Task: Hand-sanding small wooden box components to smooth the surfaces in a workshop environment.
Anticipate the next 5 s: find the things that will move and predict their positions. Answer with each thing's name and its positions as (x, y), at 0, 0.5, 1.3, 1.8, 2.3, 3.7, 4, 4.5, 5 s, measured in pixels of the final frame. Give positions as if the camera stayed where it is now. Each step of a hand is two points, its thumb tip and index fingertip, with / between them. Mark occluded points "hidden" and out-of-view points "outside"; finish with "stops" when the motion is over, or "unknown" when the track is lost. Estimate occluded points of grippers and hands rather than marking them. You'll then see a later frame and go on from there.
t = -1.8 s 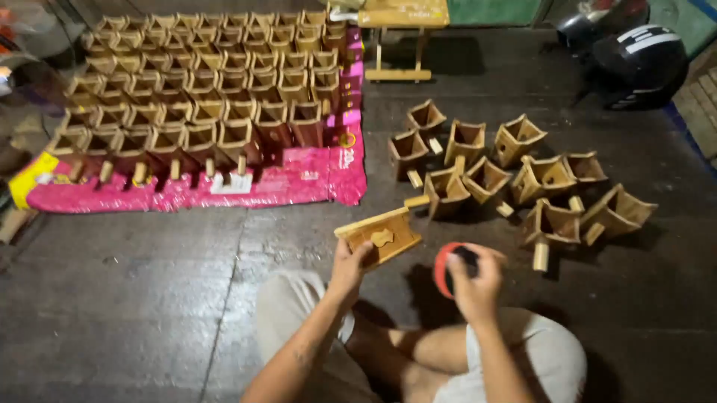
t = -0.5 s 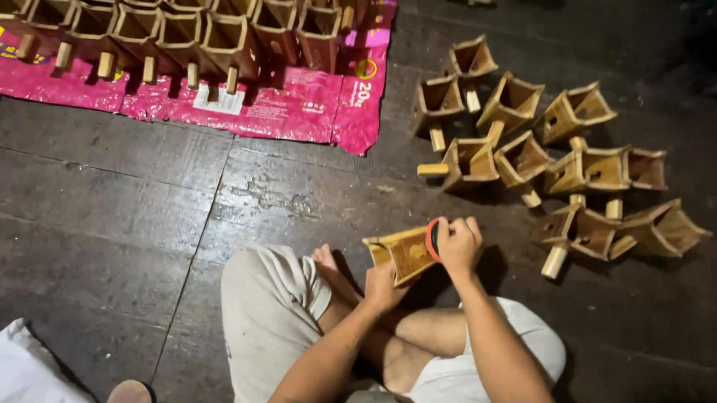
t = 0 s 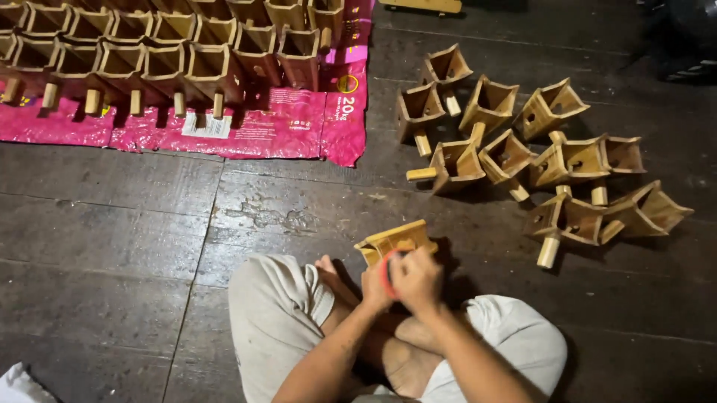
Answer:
wooden box with peg handle: (397, 247) (391, 249) (404, 269) (391, 261) (391, 262) (404, 256) (408, 262) (411, 257) (408, 262)
red and black round sanding pad: (392, 274) (426, 268) (441, 254) (415, 262) (416, 248) (427, 249) (422, 261) (403, 268) (429, 245)
left hand: (400, 277)/(392, 271) (403, 278)/(392, 266) (412, 289)/(405, 273) (401, 296)/(405, 280) (408, 289)/(409, 269) (420, 282)/(407, 263) (416, 293)/(408, 275) (410, 286)/(406, 269) (410, 290)/(401, 274)
right hand: (394, 257)/(403, 275) (432, 249)/(441, 266) (446, 235)/(454, 246) (418, 246)/(422, 238) (422, 230)/(423, 228) (431, 229)/(435, 230) (427, 245)/(437, 253) (406, 250)/(412, 264) (431, 229)/(439, 242)

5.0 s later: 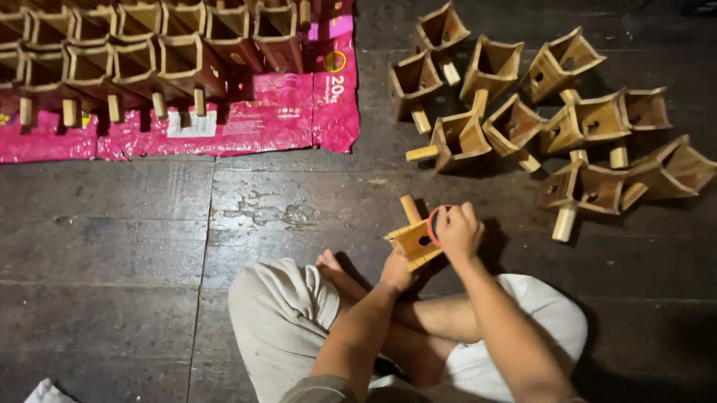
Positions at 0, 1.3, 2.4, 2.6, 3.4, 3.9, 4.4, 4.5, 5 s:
wooden box with peg handle: (418, 242) (434, 239) (406, 233) (404, 233) (412, 232) (411, 234) (400, 244) (409, 238) (409, 236)
red and black round sanding pad: (439, 225) (501, 244) (418, 246) (423, 244) (413, 271) (448, 244) (435, 253) (430, 253) (433, 216)
left hand: (421, 271)/(411, 254) (454, 281)/(442, 256) (417, 255)/(411, 241) (415, 260)/(411, 262) (411, 261)/(409, 261) (416, 268)/(419, 253) (384, 228)/(366, 203) (402, 217)/(399, 216) (400, 213)/(396, 220)
right hand: (441, 208)/(450, 222) (508, 227)/(511, 234) (401, 251)/(417, 238) (413, 242)/(423, 236) (405, 276)/(407, 259) (439, 243)/(448, 236) (420, 252)/(434, 245) (420, 255)/(435, 241) (426, 213)/(435, 205)

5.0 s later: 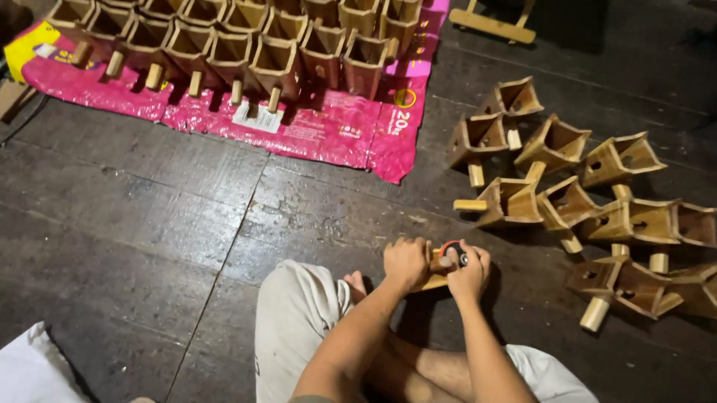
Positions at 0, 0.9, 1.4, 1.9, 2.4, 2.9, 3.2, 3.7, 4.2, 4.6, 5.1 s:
wooden box with peg handle: (431, 270) (421, 257) (421, 257) (422, 257) (426, 259) (427, 268) (428, 269) (425, 249) (417, 246) (421, 246) (424, 249)
red and black round sanding pad: (455, 255) (444, 243) (440, 267) (439, 274) (445, 267) (441, 298) (442, 300) (449, 280) (436, 266) (437, 272) (447, 254)
left hand: (428, 245)/(421, 251) (421, 233)/(412, 240) (423, 234)/(412, 242) (426, 237)/(415, 243) (429, 237)/(419, 243) (445, 244)/(446, 224) (414, 244)/(396, 242) (431, 228)/(431, 225) (433, 222)/(418, 222) stops
right hand: (448, 251)/(459, 244) (442, 242)/(452, 234) (442, 264)/(452, 251) (441, 263)/(450, 255) (445, 257)/(453, 253) (437, 288)/(450, 284) (447, 283)/(454, 279) (446, 271)/(458, 261) (431, 259)/(443, 249) (431, 261)/(442, 253) (441, 242)/(449, 238)

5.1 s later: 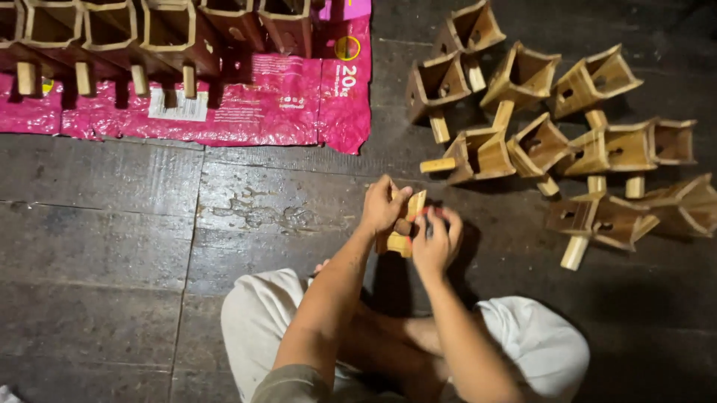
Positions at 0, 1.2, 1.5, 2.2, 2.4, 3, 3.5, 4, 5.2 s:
wooden box with peg handle: (401, 224) (397, 227) (397, 229) (400, 225) (403, 223) (390, 218) (418, 244) (428, 230) (431, 235)
red and black round sanding pad: (426, 227) (427, 218) (420, 204) (428, 210) (420, 238) (459, 287) (462, 265) (457, 241) (431, 266)
left hand: (409, 192)/(393, 196) (399, 177)/(394, 191) (399, 178)/(398, 194) (406, 181)/(400, 192) (406, 180)/(397, 192) (391, 214)/(385, 184) (401, 265)/(393, 252) (411, 257)/(411, 242) (432, 271)/(429, 263)
right hand: (418, 216)/(427, 210) (415, 210)/(426, 205) (408, 196)/(419, 191) (434, 196)/(443, 192) (425, 225)/(433, 221) (467, 270)/(470, 263) (466, 254)/(475, 242) (455, 230)/(463, 219) (432, 252)/(444, 268)

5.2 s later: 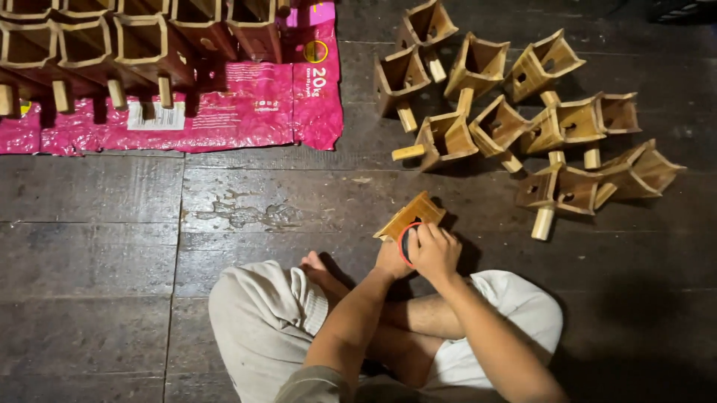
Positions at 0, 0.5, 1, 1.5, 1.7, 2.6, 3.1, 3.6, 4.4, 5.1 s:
wooden box with peg handle: (411, 221) (417, 220) (415, 224) (423, 204) (417, 217) (413, 217) (415, 216) (420, 213) (400, 223) (414, 239)
red and black round sanding pad: (410, 243) (415, 234) (435, 199) (411, 223) (418, 221) (421, 201) (409, 213) (474, 251) (449, 258) (426, 277)
left hand: (415, 255)/(412, 248) (421, 257)/(415, 244) (427, 257)/(418, 245) (433, 242)/(431, 223) (431, 249)/(428, 229) (425, 247)/(426, 229) (426, 242)/(427, 214) (439, 253)/(427, 225) (407, 250)/(390, 231) (424, 279)/(416, 267)
right hand: (410, 229)/(422, 244) (417, 218)/(428, 231) (438, 183)/(449, 195) (411, 208)/(425, 220) (421, 206)/(432, 217) (429, 190)/(434, 201) (417, 207)/(424, 217) (482, 234)/(488, 246) (453, 245)/(456, 244) (431, 256)/(438, 270)

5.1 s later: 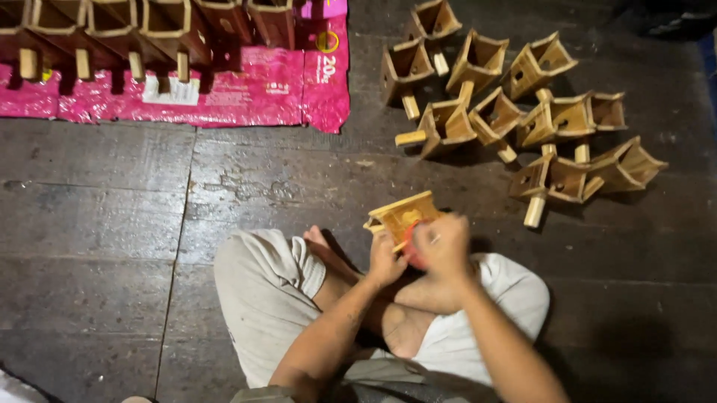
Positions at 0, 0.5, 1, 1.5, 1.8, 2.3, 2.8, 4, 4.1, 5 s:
wooden box with peg handle: (404, 221) (409, 232) (404, 237) (408, 244) (413, 241) (407, 245) (406, 238) (418, 244) (415, 244) (398, 241)
red and black round sanding pad: (416, 245) (460, 237) (444, 240) (455, 238) (413, 256) (441, 237) (424, 241) (482, 253) (468, 256) (446, 228)
left hand: (412, 257)/(405, 246) (409, 270)/(405, 258) (403, 255)/(394, 242) (413, 260)/(401, 244) (376, 239)/(404, 257) (384, 253)/(411, 257) (426, 281)/(415, 274) (401, 245)/(398, 245) (398, 247)/(392, 249) (414, 250)/(399, 231)
right hand: (421, 226)/(426, 239) (460, 222)/(467, 228) (440, 226)/(449, 228) (444, 224)/(454, 232) (407, 240)/(421, 252) (443, 217)/(453, 230) (422, 223)/(430, 246) (491, 232)/(497, 243) (476, 234)/(480, 242) (432, 229)/(441, 215)

